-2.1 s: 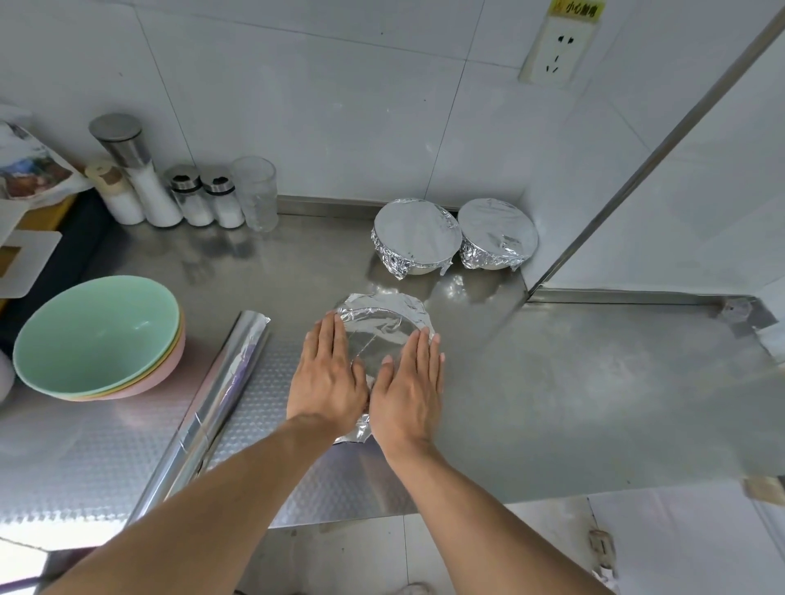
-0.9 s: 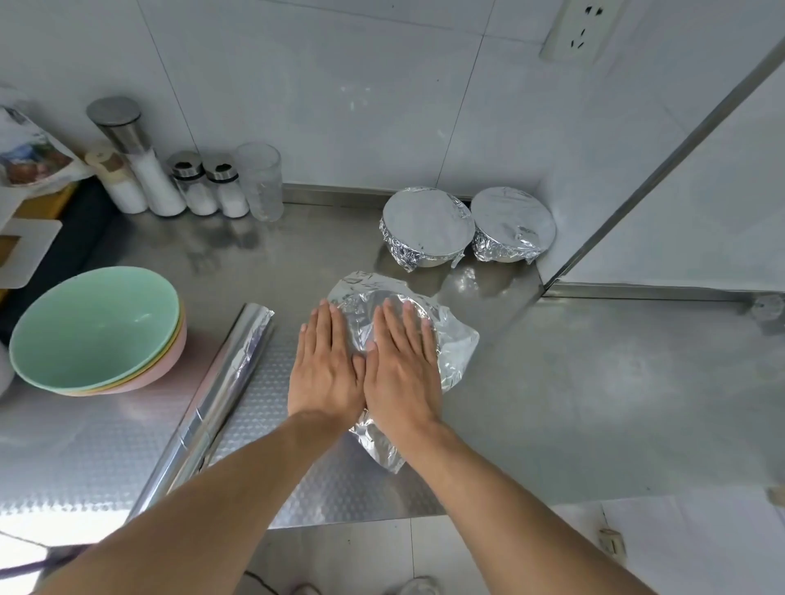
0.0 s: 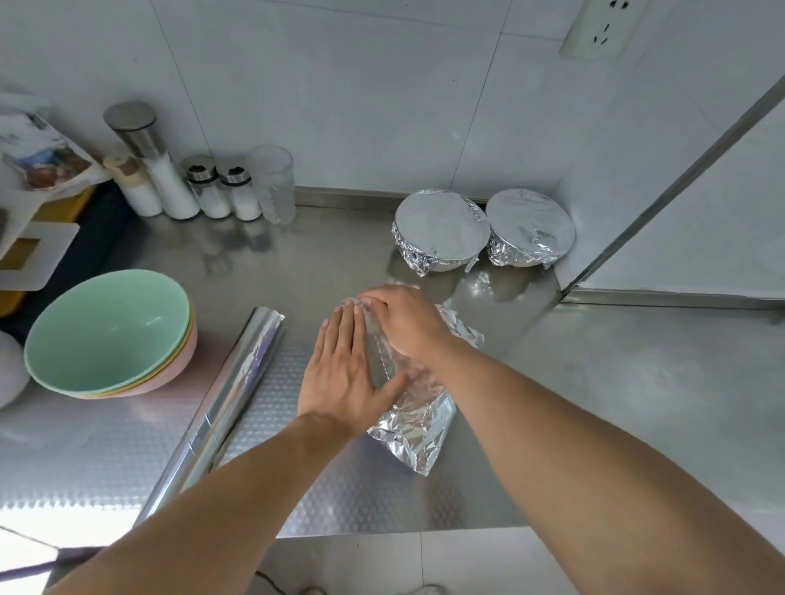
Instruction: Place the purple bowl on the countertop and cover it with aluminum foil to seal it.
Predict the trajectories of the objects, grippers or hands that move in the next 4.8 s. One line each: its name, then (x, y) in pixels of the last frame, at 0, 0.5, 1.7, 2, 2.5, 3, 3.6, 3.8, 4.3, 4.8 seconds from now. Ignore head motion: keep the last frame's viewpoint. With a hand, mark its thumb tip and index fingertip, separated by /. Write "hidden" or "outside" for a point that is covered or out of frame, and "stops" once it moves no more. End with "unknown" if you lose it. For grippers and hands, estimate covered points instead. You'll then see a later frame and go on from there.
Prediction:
purple bowl with aluminum foil cover: (395, 356) (395, 356) (399, 351) (402, 352) (405, 361) (395, 386) stops
left hand: (415, 362)/(354, 301) (417, 363)/(356, 304) (404, 397)/(342, 349) (407, 405)/(345, 355) (385, 393)/(349, 375) (394, 348)/(377, 305) (353, 342)/(344, 329) (338, 344)/(353, 366) (334, 355)/(329, 318) (333, 365)/(338, 338)
right hand: (368, 297)/(360, 305) (409, 297)/(401, 293) (436, 302)/(430, 300) (444, 307)/(431, 314) (444, 314)/(435, 315) (405, 317)/(394, 319) (409, 319)/(406, 337) (403, 319)/(401, 343) (422, 323)/(414, 326) (444, 339)/(439, 334)

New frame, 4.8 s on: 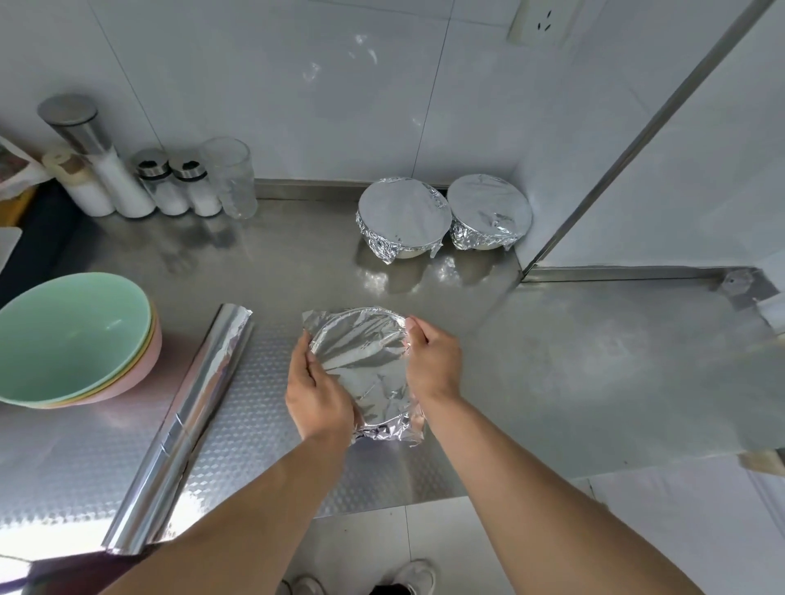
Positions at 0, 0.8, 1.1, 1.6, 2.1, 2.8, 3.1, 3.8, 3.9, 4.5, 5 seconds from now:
purple bowl with aluminum foil cover: (363, 368) (358, 362) (353, 361) (355, 361) (356, 361) (361, 353) stops
left hand: (303, 355)/(307, 328) (391, 414)/(349, 307) (395, 414)/(349, 306) (397, 416)/(351, 305) (404, 406)/(340, 304) (404, 392)/(332, 306) (396, 396)/(313, 309) (386, 423)/(341, 320) (386, 422)/(339, 318) (391, 417)/(331, 311) (393, 412)/(323, 309)
right hand: (411, 323)/(406, 318) (369, 304)/(367, 302) (394, 315)/(387, 333) (403, 326)/(397, 320) (400, 313)/(397, 306) (417, 335)/(418, 323) (407, 316)/(398, 313) (397, 309)/(384, 310) (399, 311)/(385, 318) (412, 327)/(415, 313) (417, 336)/(418, 321)

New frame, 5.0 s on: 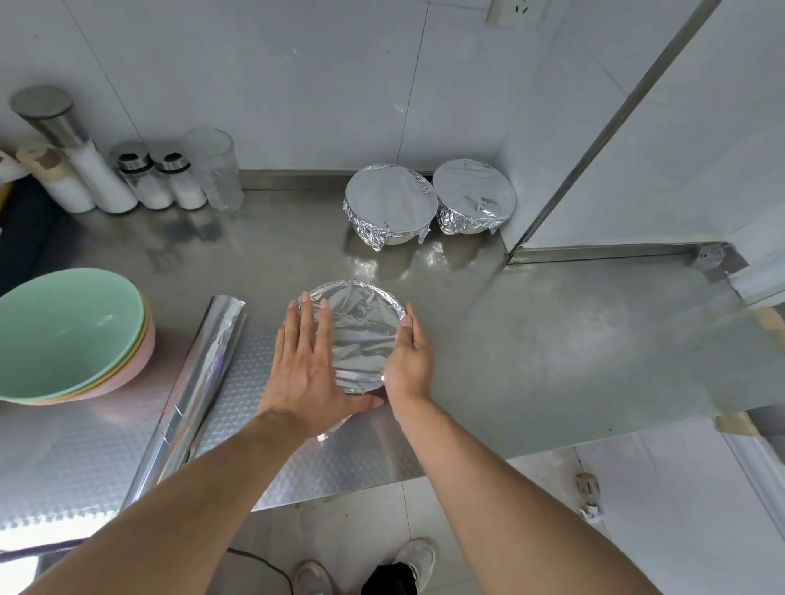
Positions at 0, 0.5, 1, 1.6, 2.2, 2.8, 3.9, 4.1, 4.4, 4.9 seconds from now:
purple bowl with aluminum foil cover: (356, 337) (359, 334) (358, 343) (355, 339) (351, 335) (350, 338) (300, 287) (299, 283) (299, 271) (297, 280)
left hand: (388, 392)/(315, 296) (374, 393)/(301, 302) (364, 415)/(339, 304) (388, 391)/(324, 295) (390, 386)/(320, 296) (370, 361)/(301, 291) (265, 293)/(230, 301) (261, 290)/(236, 288) (253, 262)/(241, 249) (335, 309)/(272, 244)
right hand: (408, 319)/(409, 305) (397, 295)/(389, 309) (364, 286)/(350, 293) (392, 289)/(386, 283) (402, 318)/(406, 300) (393, 315)/(403, 302) (348, 242)/(354, 230) (323, 237)/(321, 237) (343, 244)/(339, 232) (277, 234)/(268, 217)

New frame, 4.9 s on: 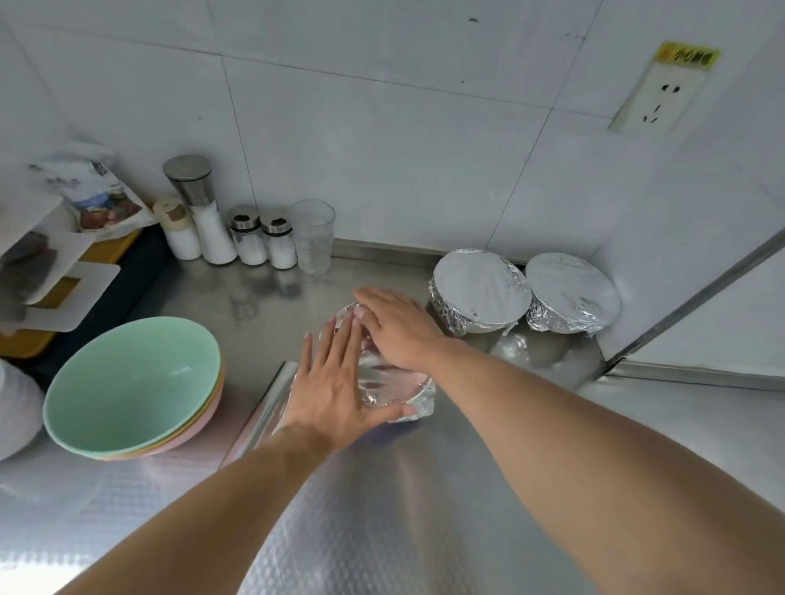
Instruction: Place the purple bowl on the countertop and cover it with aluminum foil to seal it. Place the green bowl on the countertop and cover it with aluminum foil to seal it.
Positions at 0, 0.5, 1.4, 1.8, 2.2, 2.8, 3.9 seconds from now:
purple bowl with aluminum foil cover: (377, 362) (378, 354) (384, 348) (381, 308) (388, 291) (386, 279) (370, 286)
green bowl: (133, 385) (133, 385) (133, 385) (133, 385) (133, 385) (133, 385) (161, 375)
left hand: (414, 404)/(356, 318) (410, 408)/(332, 316) (392, 409)/(329, 306) (387, 354)/(321, 281) (405, 336)/(328, 278) (405, 318)/(327, 276) (87, 424)/(24, 380)
right hand: (363, 309)/(355, 289) (398, 314)/(396, 299) (381, 414)/(435, 316) (401, 353)/(428, 321) (413, 333)/(422, 322) (410, 328)/(406, 311) (180, 396)/(220, 390)

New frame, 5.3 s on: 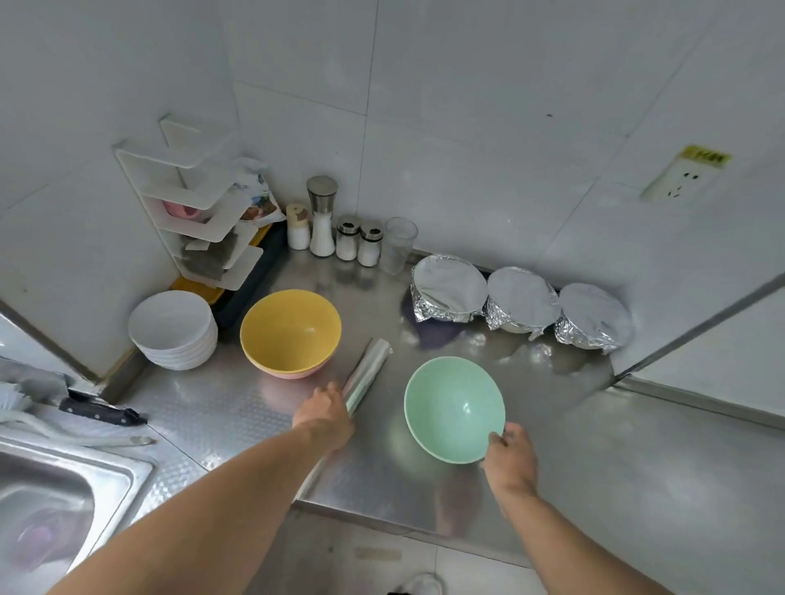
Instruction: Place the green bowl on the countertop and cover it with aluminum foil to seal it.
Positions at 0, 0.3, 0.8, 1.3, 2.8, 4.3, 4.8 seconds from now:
aluminum foil roll: (347, 405) (345, 413) (380, 368) (466, 377) (391, 400) (352, 394) (354, 394)
left hand: (346, 421)/(332, 395) (335, 428)/(332, 403) (393, 398)/(382, 381) (511, 401)/(484, 381) (423, 337)/(461, 369) (401, 325)/(417, 354) (415, 325)/(398, 369)
right hand: (493, 444)/(491, 433) (489, 449)/(492, 444) (480, 370)/(492, 375) (485, 353)/(497, 343) (510, 344)/(518, 328) (627, 390)/(622, 391) (604, 418)/(598, 425)

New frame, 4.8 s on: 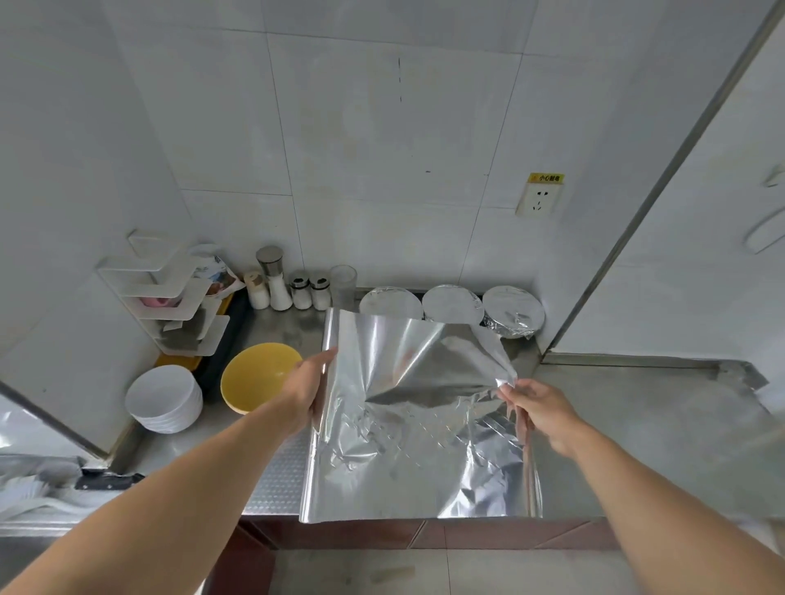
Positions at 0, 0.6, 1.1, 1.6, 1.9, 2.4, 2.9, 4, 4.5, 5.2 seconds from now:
aluminum foil roll: (319, 415) (328, 415) (327, 420) (321, 426) (325, 424) (341, 430) (340, 436) (312, 436) (320, 430) (337, 419)
left hand: (346, 349)/(340, 383) (345, 340)/(346, 363) (349, 334)/(367, 350) (359, 325)/(354, 355) (364, 317)/(362, 343) (365, 316)/(380, 331) (363, 314)/(376, 322) (320, 323)/(336, 351) (314, 316)/(340, 347) (315, 316)/(331, 347)
right hand: (501, 385)/(502, 392) (496, 406)/(502, 412) (424, 338)/(440, 316) (364, 335)/(379, 334) (366, 334)/(379, 335) (373, 328)/(384, 334) (368, 328)/(381, 333) (484, 319)/(480, 337) (483, 319)/(480, 334) (490, 312)/(486, 325)

